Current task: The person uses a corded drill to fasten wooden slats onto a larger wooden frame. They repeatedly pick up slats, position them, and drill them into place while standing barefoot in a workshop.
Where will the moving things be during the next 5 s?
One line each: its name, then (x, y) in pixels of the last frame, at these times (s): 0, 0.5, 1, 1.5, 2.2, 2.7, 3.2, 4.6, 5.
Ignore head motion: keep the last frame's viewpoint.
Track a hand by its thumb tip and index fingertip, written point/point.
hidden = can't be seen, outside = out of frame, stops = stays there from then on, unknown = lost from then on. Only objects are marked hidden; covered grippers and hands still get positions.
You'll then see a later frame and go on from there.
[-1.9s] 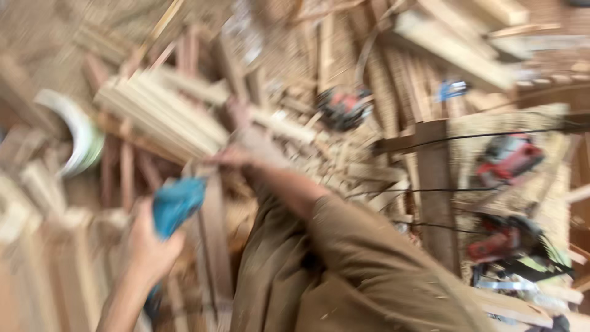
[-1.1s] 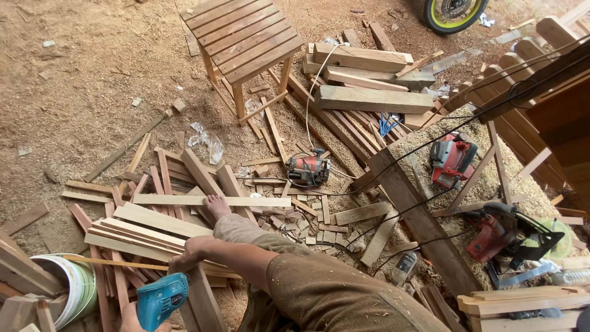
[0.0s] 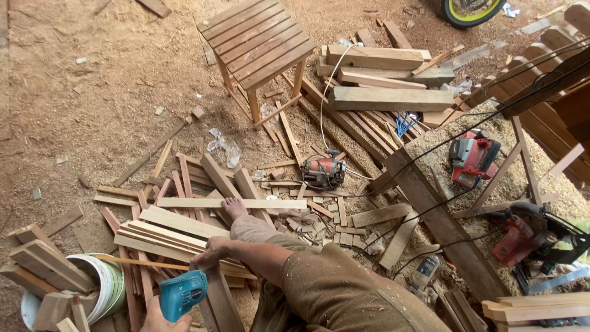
teal corded drill: (182, 294) (172, 299) (160, 290) (165, 290) (174, 301) (173, 299) (171, 296) (168, 289) (164, 292)
pale notched wooden slat: (221, 302) (220, 308) outside outside (211, 315) (211, 318) (215, 327) outside outside
left hand: (191, 310)/(168, 293) (176, 321)/(159, 299) (165, 316)/(145, 299) (169, 315)/(150, 292) (179, 324)/(158, 307) (179, 322)/(158, 306) (180, 313)/(161, 297) (172, 314)/(147, 286) (168, 317)/(149, 295)
right hand: (179, 266)/(202, 259) (179, 263)/(207, 255) (166, 256)/(191, 248) (166, 257)/(190, 248) (169, 267)/(197, 255) (168, 267)/(196, 254) (169, 262)/(191, 248) (172, 257)/(192, 254) (172, 257)/(193, 252)

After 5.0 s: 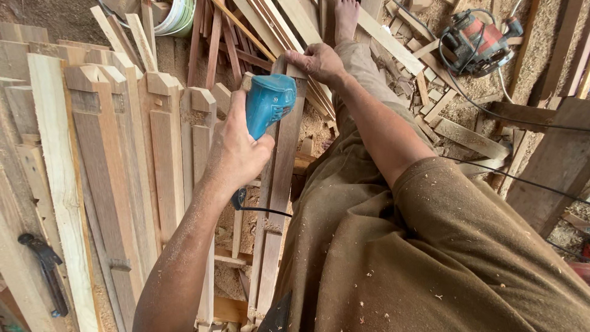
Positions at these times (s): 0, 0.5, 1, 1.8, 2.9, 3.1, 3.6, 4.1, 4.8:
teal corded drill: (267, 105) (250, 107) (248, 110) (251, 113) (256, 111) (251, 114) (253, 114) (252, 113) (256, 109)
left hand: (262, 140)/(249, 96) (249, 142)/(221, 92) (246, 140)/(226, 94) (251, 140)/(235, 110) (257, 140)/(233, 98) (250, 145)/(221, 95) (252, 142)/(224, 96) (250, 144)/(228, 101) (256, 139)/(238, 100)

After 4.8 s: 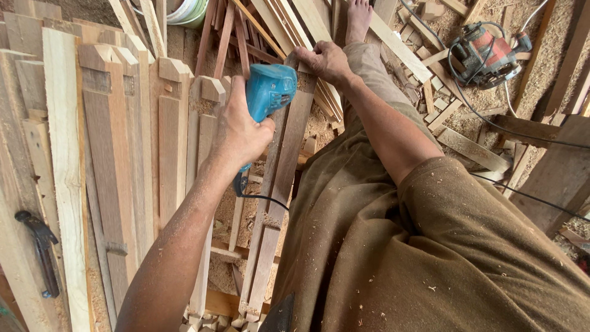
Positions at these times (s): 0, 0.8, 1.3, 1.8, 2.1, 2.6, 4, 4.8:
teal corded drill: (267, 94) (270, 91) (261, 97) (266, 94) (269, 92) (271, 88) (216, 220) (256, 216)
pale notched wooden slat: (278, 187) (280, 187) (278, 186) (278, 186) (278, 187) (278, 187) (225, 280) (250, 248)
left hand: (265, 124)/(250, 83) (264, 123)/(252, 84) (259, 127)/(239, 85) (262, 122)/(248, 86) (266, 119)/(247, 75) (267, 119)/(255, 77) (247, 243)/(203, 240) (268, 236)/(231, 233)
right hand: (292, 48)/(310, 59) (294, 46)/(311, 58) (292, 45)/(309, 59) (292, 45)/(309, 58) (290, 47)/(309, 57) (291, 45)/(307, 58) (191, 201)/(200, 193) (218, 203)/(226, 206)

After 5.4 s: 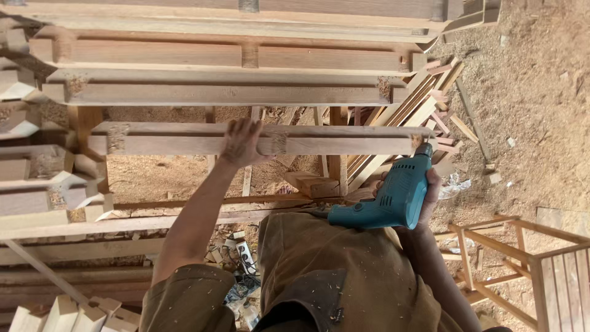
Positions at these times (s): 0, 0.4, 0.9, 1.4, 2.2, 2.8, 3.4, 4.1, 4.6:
teal corded drill: (395, 196) (377, 168) (331, 147) (254, 164) (186, 235) (177, 210) (167, 227) (151, 297) (217, 251)
reddish notched wooden slat: (249, 53) (249, 53) (249, 53) (249, 53) (235, 56) (245, 121) (286, 128) (278, 157) (293, 176)
left hand: (276, 155)/(266, 119) (323, 195)/(317, 151) (332, 184)/(311, 141) (269, 191)/(264, 182) (219, 261)/(202, 242) (209, 236)/(196, 212) (202, 252)/(190, 231) (194, 310)/(182, 297) (239, 279)/(230, 261)
right hand: (435, 170)/(396, 163) (407, 146)/(377, 140) (350, 115)/(324, 123) (353, 97)/(351, 97) (413, 61)/(414, 61) (408, 177)/(408, 173) (306, 155)/(314, 110) (277, 182)/(270, 145) (323, 196)/(325, 160)

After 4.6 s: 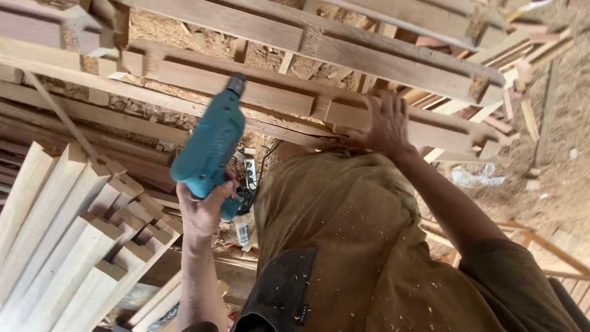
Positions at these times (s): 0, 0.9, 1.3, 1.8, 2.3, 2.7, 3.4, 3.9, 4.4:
teal corded drill: (212, 146) (311, 133) (334, 111) (340, 104) (338, 104) (337, 105) (336, 106) (335, 108) (340, 95)
reddish notched wooden slat: (321, 105) (329, 106) (336, 110) (329, 110) stops
left hand: (228, 182)/(223, 162) (306, 159)/(298, 122) (315, 132)/(323, 96) (311, 124)/(328, 78) (311, 125)/(323, 85) (311, 126)/(323, 88) (314, 126)/(325, 84) (312, 127)/(324, 84) (337, 131)/(333, 77)
right hand: (345, 136)/(363, 95) (340, 132)/(362, 90) (341, 132)/(363, 94) (350, 106)/(330, 77) (340, 106)/(327, 82) (339, 106)/(323, 83) (347, 95)/(329, 86) (344, 95)/(324, 86) (341, 81)/(335, 65)

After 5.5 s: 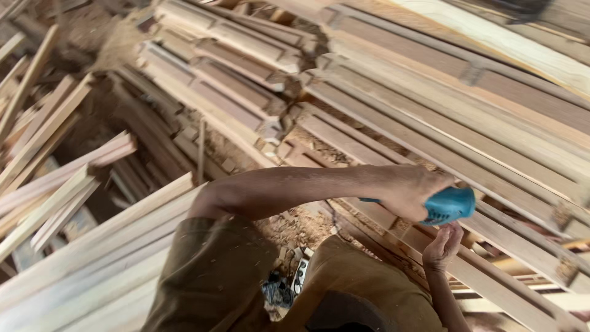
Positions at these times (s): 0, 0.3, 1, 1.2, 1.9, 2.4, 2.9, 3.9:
teal corded drill: (446, 206) (498, 244) outside outside outside outside outside outside
reddish notched wooden slat: (406, 226) (439, 261) (443, 280) (443, 280) (448, 290) (450, 293) (451, 295) (454, 299)
left hand: (417, 218)/(452, 186) (467, 253)/(515, 238) outside outside outside outside outside outside
right hand: (449, 224)/(451, 215) (570, 321)/(570, 318) outside outside outside outside outside outside

